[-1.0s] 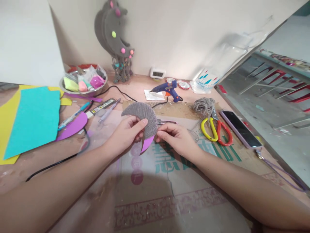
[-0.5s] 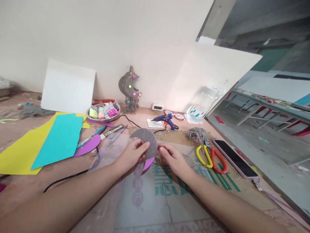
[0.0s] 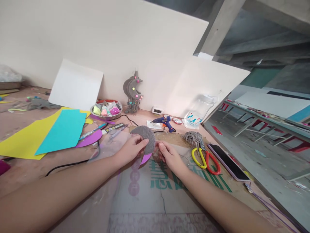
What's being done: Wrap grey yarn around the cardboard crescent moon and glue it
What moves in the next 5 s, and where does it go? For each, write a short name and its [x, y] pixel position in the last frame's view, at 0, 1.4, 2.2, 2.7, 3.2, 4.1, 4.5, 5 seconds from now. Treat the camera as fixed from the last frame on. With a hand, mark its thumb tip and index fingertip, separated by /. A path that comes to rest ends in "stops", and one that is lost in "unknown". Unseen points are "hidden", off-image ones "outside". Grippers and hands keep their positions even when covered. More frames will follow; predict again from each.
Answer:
right hand: [159, 143]/[153, 147] [157, 144]/[151, 147] [149, 155]/[146, 152] [150, 154]/[148, 154] [152, 150]/[151, 150] [157, 145]/[154, 142] [158, 144]/[158, 148] [152, 151]/[149, 147]

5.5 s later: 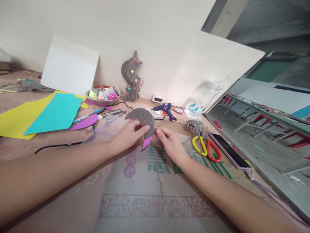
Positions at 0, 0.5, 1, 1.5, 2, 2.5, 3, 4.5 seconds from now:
left hand: [149, 126]/[141, 135] [148, 123]/[141, 133] [149, 126]/[141, 135] [149, 126]/[141, 136] [147, 125]/[141, 134] [149, 126]/[141, 136] [148, 125]/[140, 135] [151, 126]/[150, 136]
right hand: [156, 130]/[151, 133] [150, 136]/[147, 132] [151, 136]/[149, 136] [155, 130]/[150, 135] [150, 137]/[149, 136] [152, 135]/[151, 139] [154, 131]/[151, 131] [156, 135]/[158, 135]

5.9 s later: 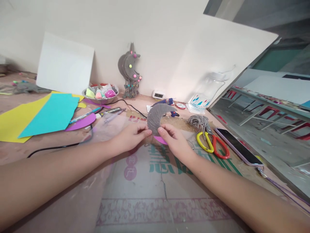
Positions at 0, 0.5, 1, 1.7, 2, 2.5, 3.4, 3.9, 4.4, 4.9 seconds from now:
yarn-wrapped cardboard crescent moon: [155, 117] [153, 122] [155, 119] [149, 122] [152, 120] [158, 119] [157, 117] [159, 117] [155, 118] [155, 119]
left hand: [152, 131]/[147, 140] [150, 124]/[148, 126] [138, 116]/[139, 126] [159, 140]/[157, 130] [155, 136]/[156, 130] [148, 123]/[149, 132] [153, 135]/[152, 140] [150, 125]/[151, 131] [157, 137]/[149, 137] [151, 129]/[150, 137]
right hand: [158, 128]/[158, 135] [154, 134]/[161, 142] [157, 130]/[162, 140] [153, 134]/[156, 143] [155, 131]/[156, 140] [159, 126]/[161, 136] [159, 127]/[162, 136] [161, 125]/[164, 135] [157, 129]/[160, 137] [157, 129]/[160, 138]

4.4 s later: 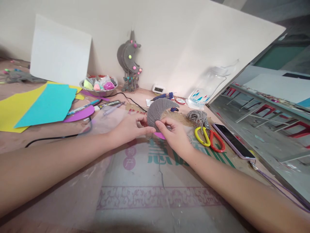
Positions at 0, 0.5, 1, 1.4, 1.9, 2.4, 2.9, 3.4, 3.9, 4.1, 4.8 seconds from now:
left hand: [156, 130]/[148, 130] [150, 122]/[149, 130] [153, 125]/[154, 123] [149, 122]/[150, 126] [149, 117]/[146, 123] [159, 128]/[156, 131] [152, 119]/[151, 123] [153, 120]/[150, 125] [154, 124]/[147, 129] [152, 123]/[147, 129] [152, 120]/[147, 128]
right hand: [156, 122]/[159, 130] [156, 122]/[159, 131] [156, 122]/[157, 130] [155, 123]/[156, 131] [160, 119]/[160, 128] [157, 122]/[159, 128] [160, 119]/[160, 126] [158, 122]/[162, 129] [158, 121]/[160, 129] [158, 121]/[160, 127] [158, 120]/[157, 124]

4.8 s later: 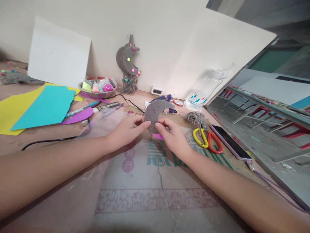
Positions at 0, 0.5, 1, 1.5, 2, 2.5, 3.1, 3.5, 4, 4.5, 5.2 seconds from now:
yarn-wrapped cardboard crescent moon: [153, 113] [147, 109] [145, 108] [146, 109] [147, 109] [148, 109] [156, 115] [151, 114] [160, 116] [152, 112] [154, 117]
small metal thread snips: hidden hidden [170, 116] [180, 108] [194, 105] [190, 107] [181, 113] [194, 107] [192, 109] [220, 99] [205, 102]
left hand: [151, 122]/[146, 130] [146, 116]/[142, 125] [144, 113]/[141, 124] [145, 114]/[141, 125] [146, 115]/[142, 125] [147, 115]/[142, 126] [153, 119]/[161, 121] [147, 117]/[151, 123] [159, 124]/[172, 126] [149, 115]/[157, 116] unknown
right hand: [157, 123]/[156, 126] [164, 127]/[160, 126] [169, 124]/[172, 122] [178, 110]/[177, 117] [186, 105]/[181, 108] [194, 97]/[181, 99] [185, 105]/[171, 107] [203, 93]/[186, 99] [200, 98]/[179, 105] [240, 76]/[202, 88] [193, 100]/[187, 102]

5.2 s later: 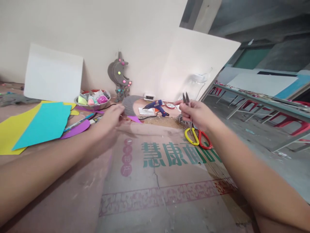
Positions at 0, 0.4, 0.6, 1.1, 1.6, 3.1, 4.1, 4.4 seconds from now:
yarn-wrapped cardboard crescent moon: [145, 123] [146, 125] [149, 125] [146, 126] [137, 124] [138, 123] [141, 122] [143, 121]
small metal thread snips: [187, 105] [161, 131] [160, 131] [158, 132] [160, 125] [154, 139] [161, 134] [161, 134]
right hand: [177, 104]/[174, 106] [150, 132]/[153, 135] [151, 132]/[157, 137] [149, 134]/[153, 139] [160, 130]/[155, 117] [152, 141]/[151, 137] [152, 136]/[153, 139] [152, 135]/[157, 140]

